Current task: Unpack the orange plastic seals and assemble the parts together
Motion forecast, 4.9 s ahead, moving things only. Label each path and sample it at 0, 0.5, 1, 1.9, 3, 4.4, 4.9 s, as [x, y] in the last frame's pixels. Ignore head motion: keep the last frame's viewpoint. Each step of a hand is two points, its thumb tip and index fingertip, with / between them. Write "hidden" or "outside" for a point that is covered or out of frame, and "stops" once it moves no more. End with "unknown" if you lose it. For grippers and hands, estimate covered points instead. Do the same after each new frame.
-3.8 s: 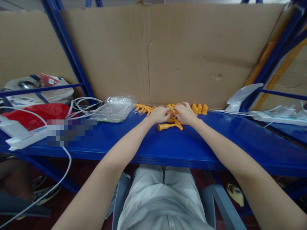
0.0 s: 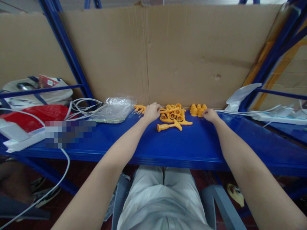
orange plastic T-shaped handle: [154, 109] [154, 107] [146, 105] [148, 108] hidden hidden hidden
orange plastic T-shaped handle: hidden hidden [157, 113] [157, 113] [159, 106] [165, 105] [168, 108]
left hand: [157, 109]/[159, 109] [156, 110]/[159, 108] [151, 112]/[151, 106] [151, 115]/[153, 110] [163, 109]/[161, 106] [167, 109]/[170, 108] [166, 112]/[169, 113]
right hand: [202, 114]/[200, 115] [198, 116]/[197, 115] [196, 117]/[195, 118] [196, 117]/[195, 119] [192, 107]/[190, 109] [171, 104]/[175, 110] [169, 112]/[173, 115]

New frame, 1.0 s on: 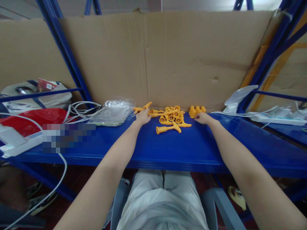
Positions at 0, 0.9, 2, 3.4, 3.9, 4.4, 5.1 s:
orange plastic T-shaped handle: [156, 115] [156, 115] [158, 108] [164, 108] [167, 111] [165, 113] [157, 118]
orange plastic cone cap: hidden hidden hidden [176, 111] [177, 113] [175, 112] [169, 111]
left hand: [150, 114]/[150, 109] [150, 117]/[152, 112] [162, 112]/[160, 109] [165, 111]/[169, 110] [165, 115]/[168, 115] [167, 115]/[166, 119] [167, 113]/[168, 120]
right hand: [195, 119]/[194, 120] [195, 119]/[194, 121] [191, 109]/[189, 111] [170, 107]/[174, 112] [168, 114]/[172, 117] [170, 115]/[170, 112] [172, 111]/[168, 111]

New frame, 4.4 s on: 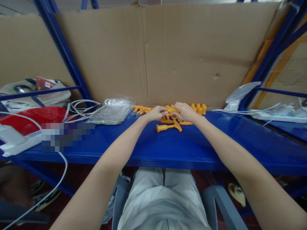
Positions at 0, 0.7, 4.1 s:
orange plastic T-shaped handle: [166, 111] [158, 116] [143, 110]
orange plastic cone cap: [176, 110] [169, 109] hidden
left hand: [167, 113]/[166, 117] [167, 111]/[168, 118] [147, 111]/[149, 110]

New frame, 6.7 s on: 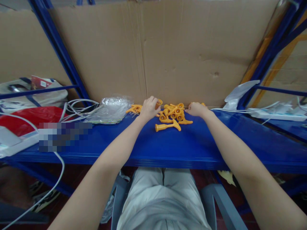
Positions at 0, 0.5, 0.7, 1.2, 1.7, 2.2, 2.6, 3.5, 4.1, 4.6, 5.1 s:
orange plastic T-shaped handle: [157, 104] [160, 108] [163, 108] [166, 106] [166, 108] [166, 109] [167, 111] [167, 112] [167, 110] stops
orange plastic cone cap: hidden hidden hidden [178, 106] [177, 108] [177, 109] [173, 112] [173, 113] [173, 110] stops
left hand: [158, 106]/[158, 104] [167, 112]/[174, 105] [168, 112]/[176, 104] [163, 108]/[166, 108] [166, 110]/[165, 112] [165, 111]/[164, 114] [166, 113]/[164, 116] [166, 113]/[165, 115] [167, 112]/[166, 113] [168, 112]/[166, 113] [170, 110]/[166, 113]

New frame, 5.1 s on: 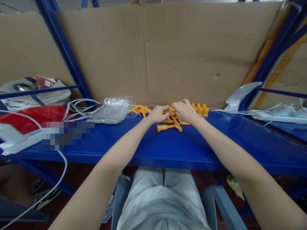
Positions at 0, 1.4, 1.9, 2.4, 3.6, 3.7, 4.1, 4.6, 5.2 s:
orange plastic T-shaped handle: [166, 111] [159, 112] [158, 112] [154, 108] [146, 109] [146, 109] [144, 108] [144, 108] hidden
orange plastic cone cap: [174, 109] [191, 104] hidden hidden [195, 114] [195, 114] [194, 114] [194, 114] hidden
orange plastic T-shaped handle: hidden hidden hidden hidden [161, 114] [161, 114] [161, 114] [162, 115] [159, 105]
left hand: [171, 111]/[168, 114] [163, 112]/[162, 113] [163, 112]/[162, 113] [159, 106]/[161, 107] [149, 112]/[147, 108] [150, 112]/[150, 107] [160, 116]/[160, 119] [162, 117]/[160, 120] [156, 105]/[157, 108]
right hand: [175, 110]/[171, 109] [190, 106]/[190, 103] unknown

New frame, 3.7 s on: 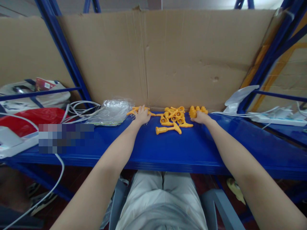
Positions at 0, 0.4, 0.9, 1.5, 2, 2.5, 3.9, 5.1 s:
orange plastic T-shaped handle: [160, 116] [160, 116] [162, 118] [158, 108] [167, 99] [167, 103] [169, 113] [169, 115]
left hand: [150, 114]/[149, 109] [159, 119]/[159, 121] [161, 120]/[160, 123] [155, 108]/[156, 110] [171, 107]/[170, 109] [165, 108]/[169, 105] [167, 115]/[166, 117] [168, 115]/[168, 116]
right hand: [191, 119]/[195, 112] [190, 119]/[193, 111] [188, 119]/[191, 110] [174, 115]/[176, 119] [169, 99]/[166, 110] [169, 105]/[175, 109] [172, 116]/[173, 116] [170, 117]/[167, 116]

